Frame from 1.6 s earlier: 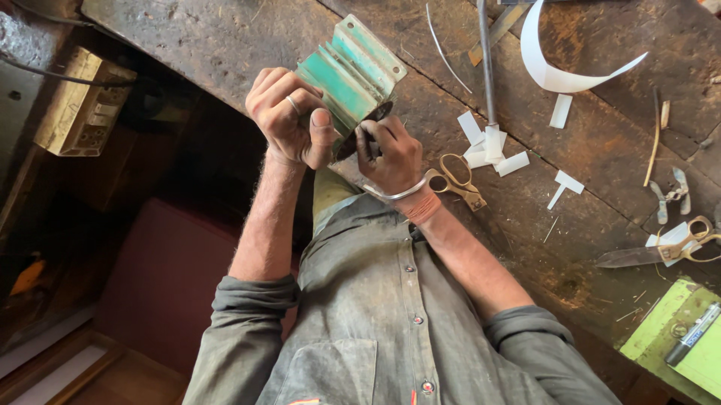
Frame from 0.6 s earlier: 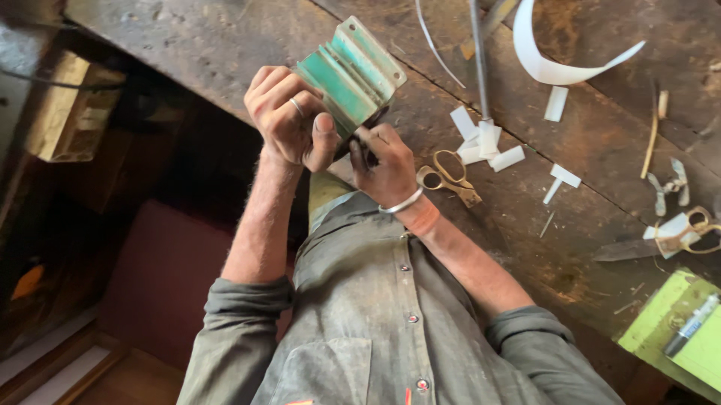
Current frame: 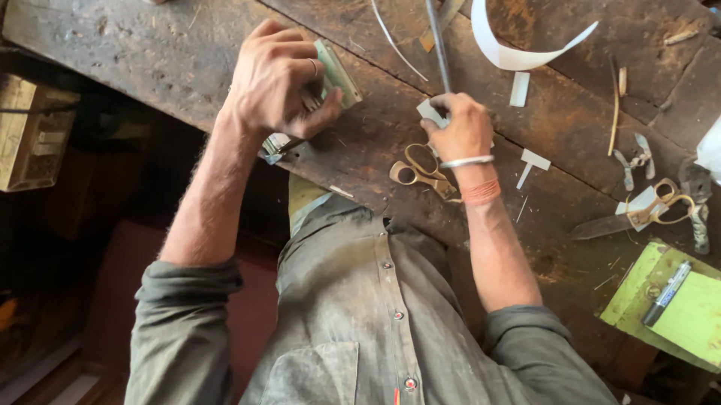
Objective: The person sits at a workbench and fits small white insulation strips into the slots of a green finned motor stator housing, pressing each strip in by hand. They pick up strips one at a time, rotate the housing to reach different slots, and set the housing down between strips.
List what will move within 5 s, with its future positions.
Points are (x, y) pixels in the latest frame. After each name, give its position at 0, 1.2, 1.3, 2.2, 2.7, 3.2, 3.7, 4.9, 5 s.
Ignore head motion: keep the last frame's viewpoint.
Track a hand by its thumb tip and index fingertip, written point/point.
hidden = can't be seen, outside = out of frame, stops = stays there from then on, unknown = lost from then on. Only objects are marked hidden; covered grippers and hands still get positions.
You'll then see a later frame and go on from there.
green finned motor stator housing: (315, 96) (291, 102) stops
small white insulation strip: (430, 111) (432, 102) (429, 100) (422, 120) (415, 119) (416, 124) (418, 201) (391, 235) (390, 229)
left hand: (338, 92)/(314, 88) (385, 192)/(369, 211) (385, 191)/(371, 211) (419, 117)/(424, 99) (413, 113)/(423, 102) (416, 124)/(417, 110) (398, 195)/(405, 191) (388, 241)/(392, 225) (386, 233)/(392, 218)
right hand: (420, 119)/(430, 101) (424, 101)/(429, 82) (423, 101)/(427, 82) (412, 120)/(425, 108) (406, 121)/(421, 110) (418, 132)/(428, 117) (420, 205)/(421, 191) (399, 243)/(406, 238) (398, 238)/(405, 232)

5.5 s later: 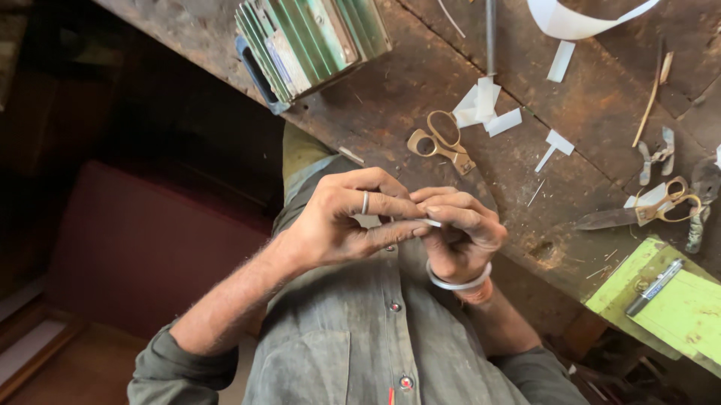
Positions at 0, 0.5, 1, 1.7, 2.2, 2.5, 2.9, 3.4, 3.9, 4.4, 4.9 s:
brass-handled scissors: (451, 151) (451, 151) (451, 151) (469, 120) (438, 95) (426, 110) (438, 75) (457, 80) (421, 86) (420, 75) (457, 146)
small white insulation strip: (428, 223) (409, 220) (407, 194) (385, 97) (396, 87) (400, 92) (399, 83) (421, 101) (410, 98) (413, 95) (426, 96)
left hand: (419, 233)/(424, 214) (399, 228)/(400, 220) (401, 196)/(399, 192) (400, 149)/(391, 124) (443, 174)/(411, 93) (433, 173)/(413, 102) (442, 171)/(418, 85) (448, 126)/(415, 61) (438, 175)/(411, 97) (436, 170)/(414, 93) (436, 102)/(420, 73)
right hand: (420, 221)/(431, 210) (421, 222)/(413, 216) (418, 188)/(414, 189) (453, 129)/(450, 132) (427, 98)/(436, 89) (424, 114)/(424, 102) (431, 79)/(436, 63) (436, 80)/(455, 67) (407, 91)/(418, 79) (408, 77)/(414, 61) (461, 152)/(468, 115)

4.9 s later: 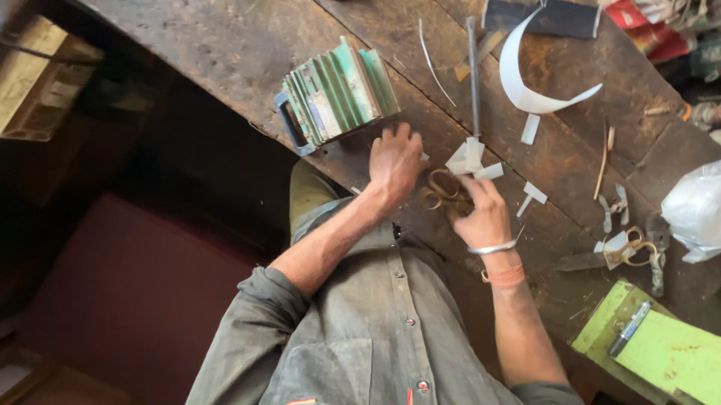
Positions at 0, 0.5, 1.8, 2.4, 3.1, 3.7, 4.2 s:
small white insulation strip: (422, 156) (435, 174) (406, 211) (422, 228) (423, 217) (412, 216) (417, 186)
left hand: (431, 162)/(417, 138) (440, 171)/(439, 157) (404, 217)/(406, 213) (413, 250)/(421, 233) (415, 243)/(425, 222) (399, 236)/(409, 227) (407, 195)/(407, 188)
right hand: (452, 203)/(457, 173) (424, 211)/(442, 182) (407, 213)/(407, 204) (419, 229)/(427, 218) (418, 218)/(427, 209) (407, 216)/(415, 209) (416, 192)/(421, 180)

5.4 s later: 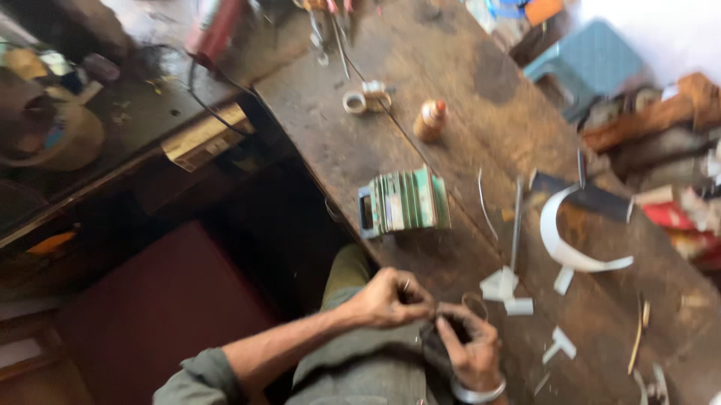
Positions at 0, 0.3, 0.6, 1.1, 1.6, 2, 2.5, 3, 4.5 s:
brass-handled scissors: (473, 308) (476, 325) (483, 326) (482, 273) (467, 283) (476, 262) (488, 282) (472, 266) (472, 328)
small white insulation strip: (435, 313) (431, 261) (437, 266) (444, 262) (443, 266) (447, 258) (449, 269) (450, 280) (456, 282)
left hand: (429, 313)/(430, 308) (442, 285)/(444, 280) (440, 294)/(437, 287) (454, 328)/(455, 267) (449, 333)/(454, 278) (456, 327)/(461, 269) (467, 303)/(461, 253) (453, 325)/(452, 269) (467, 280)/(463, 261)
right hand: (441, 322)/(441, 314) (466, 345)/(482, 324) (480, 339)/(488, 328) (462, 276)/(472, 270) (456, 290)/(461, 275) (468, 274)/(475, 257) (474, 273)/(487, 269) (456, 263)/(466, 260) (468, 334)/(484, 309)

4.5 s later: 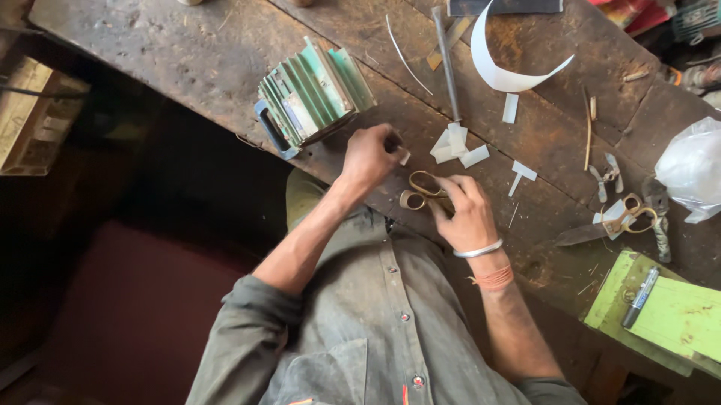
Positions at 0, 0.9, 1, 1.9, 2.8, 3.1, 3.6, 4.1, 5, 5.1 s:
green finned motor stator housing: (315, 97) (315, 97) (315, 97) (319, 107) (337, 102) (339, 103) (356, 101) (362, 96) stops
small white insulation strip: (402, 156) (383, 233) (377, 234) (370, 169) (344, 137) (343, 142) (354, 146) (365, 150) hidden hidden
left hand: (412, 150)/(401, 131) (371, 241)/(375, 234) (367, 246)/(374, 241) (363, 99)/(320, 95) (311, 106)/(307, 118) (314, 117)/(308, 126) (344, 122)/(333, 122) (351, 115)/(346, 114) stops
right hand: (430, 201)/(437, 171) (385, 247)/(378, 228) (381, 249)/(374, 235) (372, 174)/(375, 166) (349, 143)/(353, 137) (347, 150)/(347, 139) (353, 150)/(359, 148) (366, 159)/(372, 149) (362, 150)/(367, 145) (363, 150)/(368, 144)

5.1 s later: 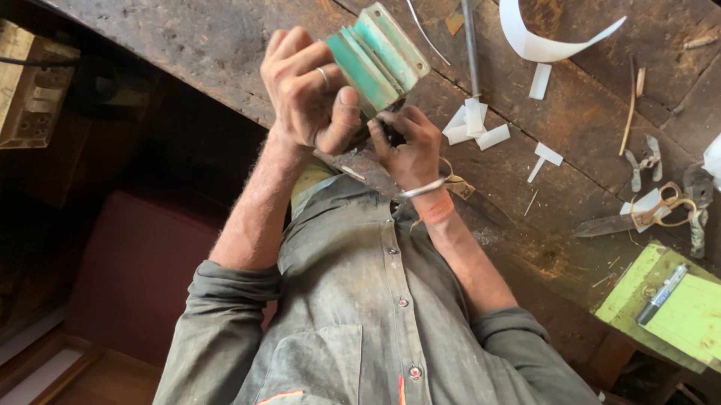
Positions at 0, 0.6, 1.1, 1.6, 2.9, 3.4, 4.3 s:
green finned motor stator housing: (371, 68) (371, 68) (373, 68) (336, 79) (316, 73) stops
small white insulation strip: hidden hidden hidden (474, 118) (438, 187) (419, 196) (425, 203)
left hand: (359, 89)/(352, 86) (359, 91)/(355, 84) (360, 88)/(355, 83) (354, 62)/(328, 60) (416, 182)/(419, 171) (410, 204)/(415, 196) (415, 218)/(410, 195)
right hand: (372, 123)/(377, 117) (370, 125)/(377, 118) (369, 121)/(376, 114) (462, 119)/(479, 109) (431, 189)/(428, 177) (423, 205)/(426, 195) (428, 212)/(437, 209)

